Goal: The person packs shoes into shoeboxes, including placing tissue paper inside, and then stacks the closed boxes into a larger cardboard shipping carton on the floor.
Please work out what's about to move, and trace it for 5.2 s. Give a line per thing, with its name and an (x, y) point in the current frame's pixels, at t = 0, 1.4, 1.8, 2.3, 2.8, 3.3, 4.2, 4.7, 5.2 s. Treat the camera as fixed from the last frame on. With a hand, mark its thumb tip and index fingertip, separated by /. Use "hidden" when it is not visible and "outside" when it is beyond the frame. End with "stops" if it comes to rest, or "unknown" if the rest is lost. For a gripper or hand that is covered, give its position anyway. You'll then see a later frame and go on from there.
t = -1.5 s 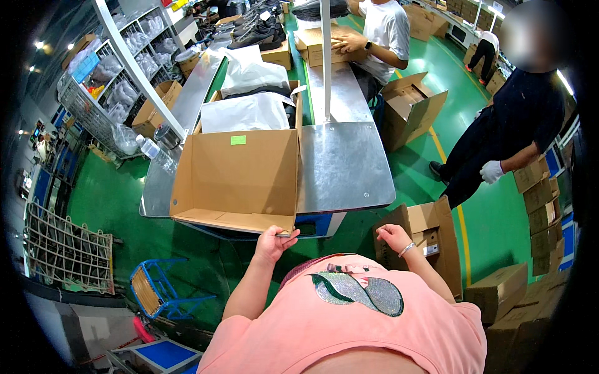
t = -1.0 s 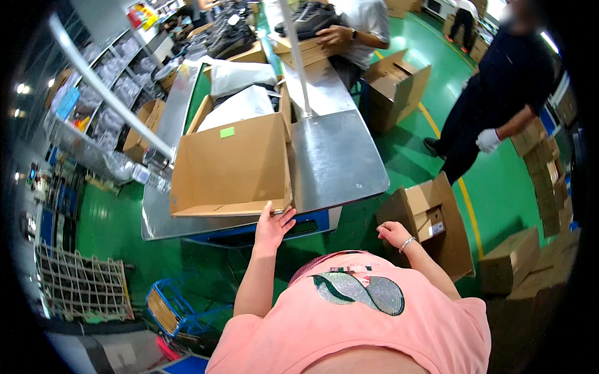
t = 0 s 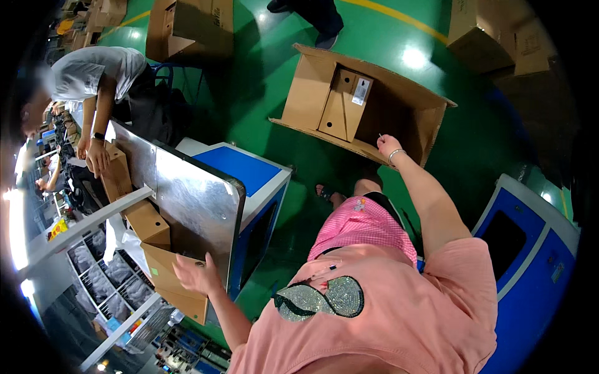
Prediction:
brown cardboard shoebox: (161, 257) (173, 271) (176, 273) (169, 261) (96, 179) stops
brown cardboard shoebox: (345, 105) (360, 114) (375, 130) (354, 149) (234, 261) (186, 320) (198, 253) (401, 249) (423, 164)
left hand: (205, 258)/(178, 256) (242, 275)/(230, 265) (220, 255)/(209, 249) (216, 263)/(199, 264) (221, 277)/(205, 288) (190, 272)/(193, 226) (223, 253)/(232, 232) (276, 202)/(325, 168) (300, 174)/(335, 157)
right hand: (379, 141)/(380, 144) (373, 91)/(376, 86) (401, 77)/(412, 79) (404, 32)/(433, 27) (35, 196)/(24, 206) (142, 370)/(131, 369) (274, 295)/(268, 289) (415, 209)/(434, 174) (461, 194)/(474, 165)

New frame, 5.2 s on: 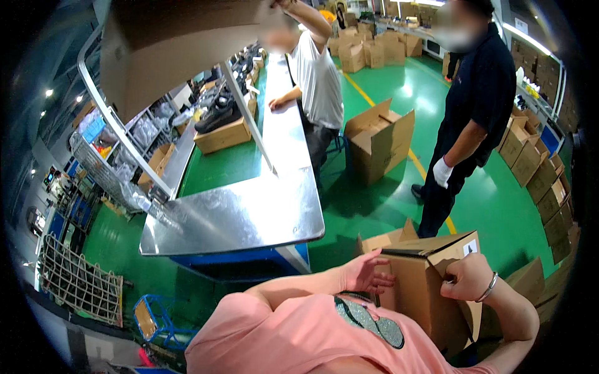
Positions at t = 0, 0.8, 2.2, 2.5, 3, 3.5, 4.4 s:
brown cardboard shoebox: (431, 285) (369, 216) (237, 229) (251, 222) (272, 198) (232, 212) (235, 219)
left hand: (380, 249)/(392, 264) (328, 236)/(349, 240) (202, 266)/(197, 260) (202, 264)/(196, 259) (235, 260)/(215, 231) (222, 248)/(219, 239) (217, 249)/(223, 242)
right hand: (446, 284)/(456, 279) (389, 186)/(393, 167) (286, 186)/(277, 176) (299, 214)/(303, 210) (302, 186)/(297, 192) (238, 204)/(234, 226) (229, 241)/(232, 241)

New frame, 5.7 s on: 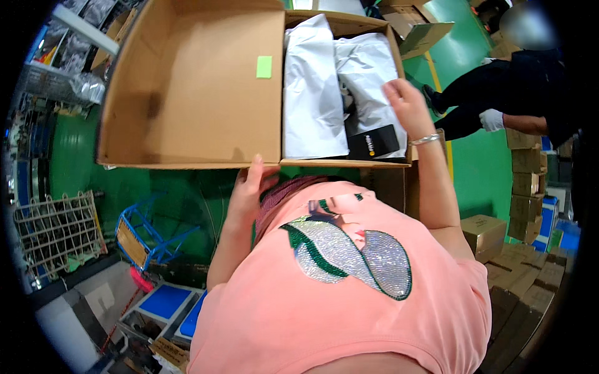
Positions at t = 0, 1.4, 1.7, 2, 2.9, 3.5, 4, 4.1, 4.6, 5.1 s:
brown cardboard shoebox: (262, 89) (278, 95) (291, 109) (298, 109) (374, 70) (366, 17) (370, 19) (376, 18) (371, 10) (377, 9)
left hand: (262, 161)/(267, 156) (158, 131)/(153, 134) (189, 167)/(196, 168) (212, 186)/(215, 180) (400, 140)/(399, 135) (399, 63)/(398, 61) (398, 68)/(394, 67) (404, 70)/(402, 67) (398, 62)/(385, 58) (406, 52)/(404, 51)
right hand: (385, 88)/(387, 91) (404, 165)/(392, 164) (419, 136)/(414, 136) (404, 137)/(395, 140) (454, 151)/(436, 148) (429, 233)/(419, 234) (432, 230)/(422, 232) stops

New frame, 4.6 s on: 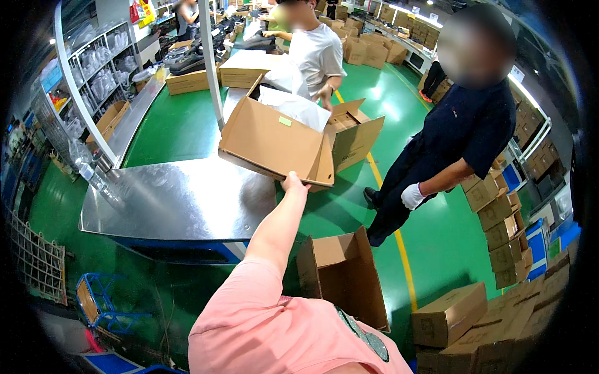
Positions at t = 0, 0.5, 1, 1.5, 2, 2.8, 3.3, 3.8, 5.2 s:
brown cardboard shoebox: (279, 131) (277, 130) (287, 140) (270, 188) (253, 233) (157, 208) (153, 197) (173, 147) (167, 137)
large open shipping carton: (344, 276) (344, 276) (344, 276) (344, 276) (344, 276) (344, 276) (344, 276) (344, 276) (380, 273)
left hand: (296, 173)/(289, 172) (294, 163)/(297, 162) (316, 179)/(320, 177) (291, 252)/(297, 248) (229, 314)/(236, 305) (137, 274)/(141, 270) (148, 261)/(152, 256) (164, 191)/(174, 194) unknown
right hand: (372, 318)/(362, 322) (370, 318)/(361, 322) (370, 318)/(360, 322) (374, 287)/(364, 290) (333, 237)/(307, 239) (305, 276)/(302, 279) (339, 317)/(341, 322) (293, 292)/(295, 295) (380, 308)/(379, 308)

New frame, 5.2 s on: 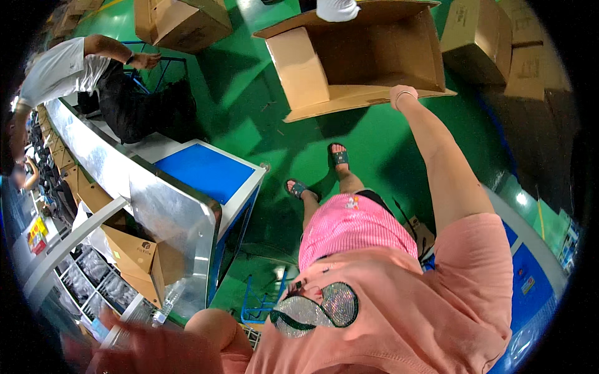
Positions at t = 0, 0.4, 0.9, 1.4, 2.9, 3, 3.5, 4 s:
brown cardboard shoebox: hidden hidden (300, 64) (303, 70) (352, 43) (327, 60) (142, 333) (171, 288)
large open shipping carton: (356, 58) (363, 52) (354, 46) (349, 53) stops
right hand: (398, 103)/(397, 101) (345, 85)/(348, 76) (304, 111)/(311, 107) (293, 66)/(293, 55) (413, 23)/(450, 1) (426, 26)/outside outside (242, 289)/(236, 285)

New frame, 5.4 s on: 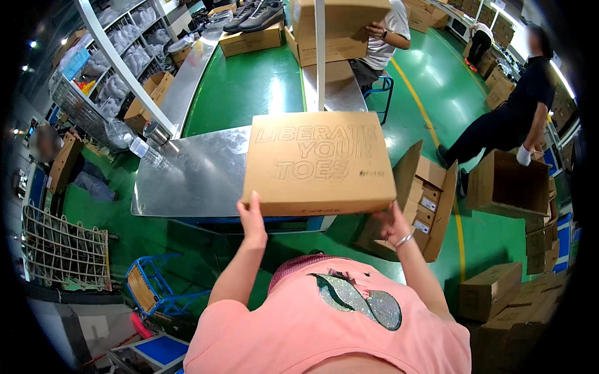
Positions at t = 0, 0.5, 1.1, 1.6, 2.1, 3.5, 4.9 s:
brown cardboard shoebox: (318, 161) (338, 166) (366, 152) (284, 156) (282, 168) (290, 154) (293, 157)
white tissue paper sheet: hidden hidden hidden (335, 161) (335, 161) (328, 155) (308, 150)
left hand: (256, 195)/(251, 196) (276, 182)/(255, 173) (319, 223)/(293, 192) (274, 211)/(259, 196) (268, 212)/(265, 199) (359, 235)/(363, 215) (354, 194)/(353, 162)
right hand: (396, 201)/(383, 206) (369, 208)/(363, 216) (431, 176)/(414, 173) (352, 176)/(329, 194) (311, 207)/(306, 209) (324, 170)/(319, 157) (369, 184)/(366, 166)

